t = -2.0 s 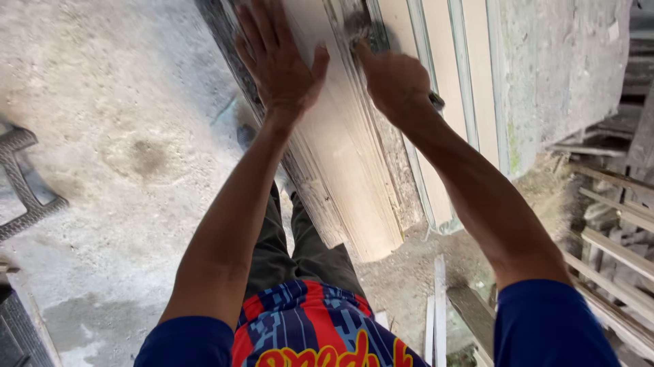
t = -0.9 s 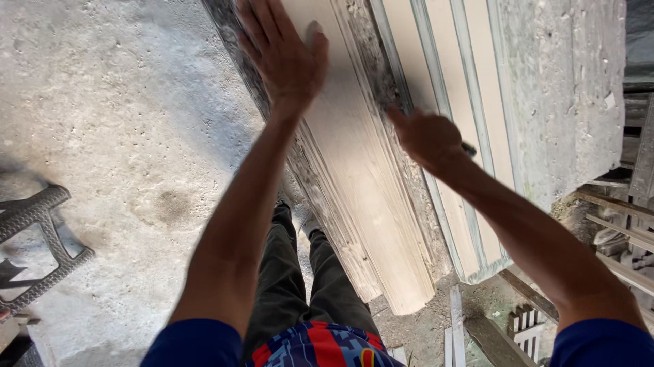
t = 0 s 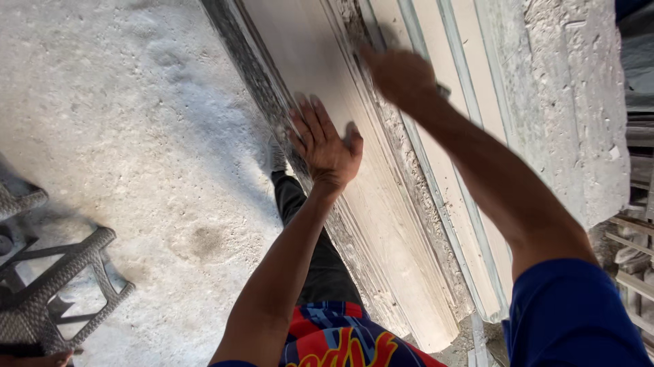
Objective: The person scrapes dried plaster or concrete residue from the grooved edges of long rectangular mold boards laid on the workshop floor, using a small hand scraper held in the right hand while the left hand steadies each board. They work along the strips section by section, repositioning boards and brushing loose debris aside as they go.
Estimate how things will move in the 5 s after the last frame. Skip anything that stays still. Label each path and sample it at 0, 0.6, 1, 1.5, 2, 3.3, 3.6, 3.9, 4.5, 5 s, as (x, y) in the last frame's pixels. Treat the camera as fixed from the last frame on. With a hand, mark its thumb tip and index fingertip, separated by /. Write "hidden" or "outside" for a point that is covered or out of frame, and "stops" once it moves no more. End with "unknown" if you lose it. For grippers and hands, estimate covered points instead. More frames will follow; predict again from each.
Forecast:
small metal hand scraper: (393, 61) (387, 42) (365, 9) (393, 51) (392, 49) outside outside outside outside outside
left hand: (353, 127)/(313, 100) (349, 104)/(302, 62) outside outside outside outside outside outside outside outside
right hand: (385, 76)/(374, 58) (371, 51)/(361, 32) (355, 23)/(341, 4) (379, 54)/(362, 45) (380, 53)/(365, 42) outside outside outside outside outside

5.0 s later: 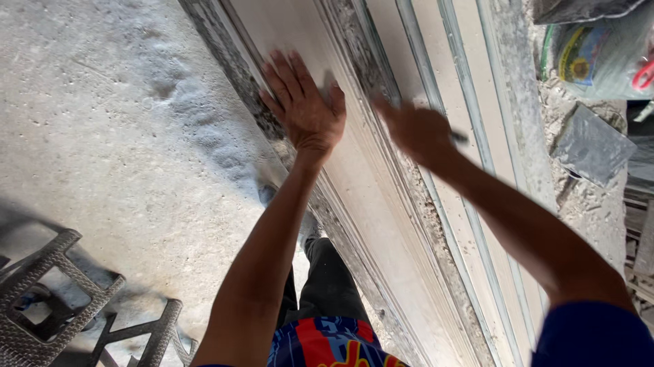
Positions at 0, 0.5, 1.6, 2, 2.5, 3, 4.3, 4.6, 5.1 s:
small metal hand scraper: (409, 116) (412, 130) (358, 26) outside outside outside outside outside outside
left hand: (333, 81)/(290, 51) (335, 78)/(289, 46) outside outside outside outside outside outside outside
right hand: (387, 108)/(371, 85) (395, 119)/(375, 107) (337, 23)/(328, 1) outside outside outside outside outside outside

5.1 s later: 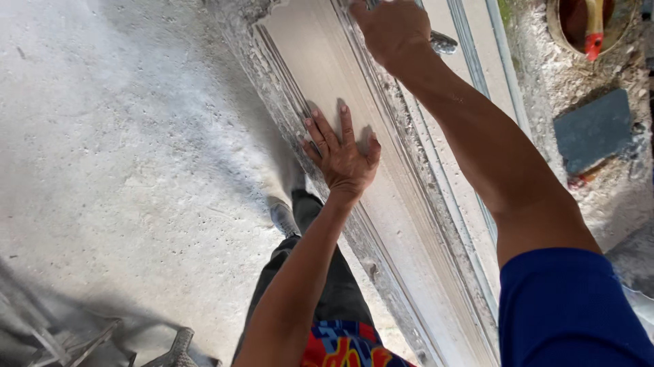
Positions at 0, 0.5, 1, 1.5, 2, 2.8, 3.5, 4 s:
small metal hand scraper: (390, 22) (372, 1) (406, 62) (385, 37) (377, 12) (390, 95) (369, 22) outside
left hand: (377, 129)/(342, 95) (378, 136)/(342, 103) (385, 174)/(352, 122) (388, 183)/(352, 127) (386, 186)/(358, 132) (353, 120)/(321, 23) (354, 120)/(329, 35) (356, 116)/(328, 33)
right hand: (366, 26)/(350, 6) (367, 6)/outside (384, 63)/(373, 50) (369, 46)/(354, 28) (357, 1)/outside (376, 91)/(390, 74) (353, 17)/(363, 3) outside

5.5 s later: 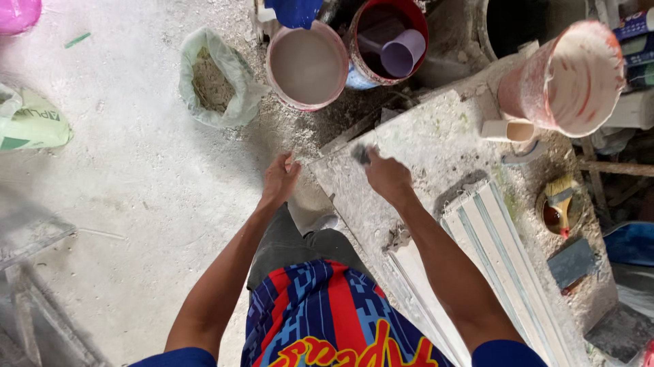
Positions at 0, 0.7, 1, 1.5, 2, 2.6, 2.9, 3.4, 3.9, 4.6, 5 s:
small metal hand scraper: (368, 158) (353, 171) (321, 197) (370, 293) (405, 329) (376, 283) (391, 310) (388, 297) (393, 295) (398, 311) (350, 264)
left hand: (303, 155)/(293, 143) (308, 165)/(298, 164) (279, 158)/(263, 153) (322, 192)/(316, 174) (377, 294)/(375, 280) (387, 294)/(372, 286) (411, 346)/(400, 317) (406, 322)/(400, 297) (406, 313)/(397, 288) (330, 287)/(323, 274) (322, 275)/(315, 271)
right hand: (366, 164)/(369, 157) (340, 168)/(340, 168) (320, 200)/(325, 192) (368, 301)/(371, 296) (403, 331)/(410, 328) (371, 284)/(372, 280) (389, 322)/(390, 319) (382, 306)/(385, 302) (384, 303)/(388, 297) (401, 320)/(406, 310) (344, 266)/(348, 252)

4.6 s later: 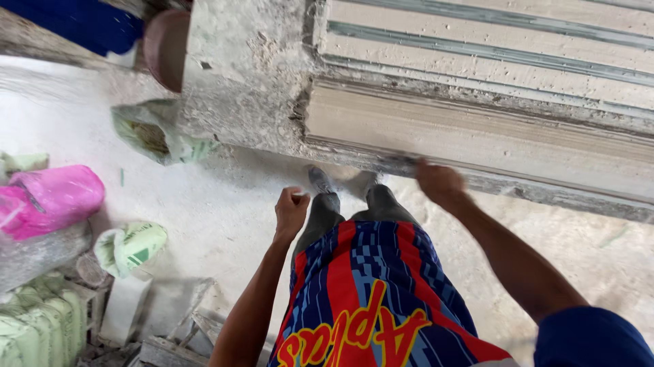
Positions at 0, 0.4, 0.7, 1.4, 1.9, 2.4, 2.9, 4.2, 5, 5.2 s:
small metal hand scraper: (411, 166) (300, 163) (428, 183) (312, 164) (381, 201) (454, 219) (418, 203) (505, 224) (506, 225) (575, 244)
left hand: (308, 194)/(299, 189) (283, 190)/(280, 191) (287, 192)/(278, 180) (335, 129)/(340, 103) (371, 174)/(391, 131) (363, 178)/(387, 130) (358, 174)/(378, 128) (466, 182)/(494, 160) (470, 184)/(495, 159) (470, 186)/(495, 159)
right hand: (419, 172)/(424, 158) (289, 169)/(290, 154) (429, 185)/(434, 179) (310, 170)/(313, 153) (381, 198)/(392, 193) (471, 211)/(453, 203) (424, 203)/(424, 195) (512, 220)/(513, 215) (515, 223)/(519, 216) (600, 238)/(583, 229)

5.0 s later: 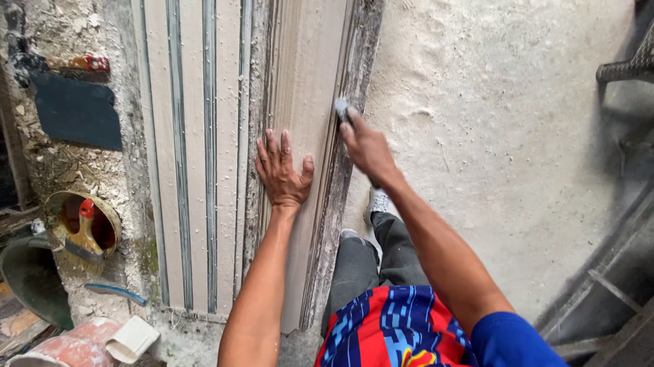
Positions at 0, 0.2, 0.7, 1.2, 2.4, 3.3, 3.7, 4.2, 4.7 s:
small metal hand scraper: (348, 122) (378, 22) (375, 3) outside outside outside outside outside outside
left hand: (310, 155)/(282, 128) (311, 155)/(283, 126) (311, 158)/(287, 134) (308, 173)/(282, 146) outside outside outside outside outside
right hand: (342, 121)/(341, 101) outside/(359, 9) outside outside outside outside outside outside outside

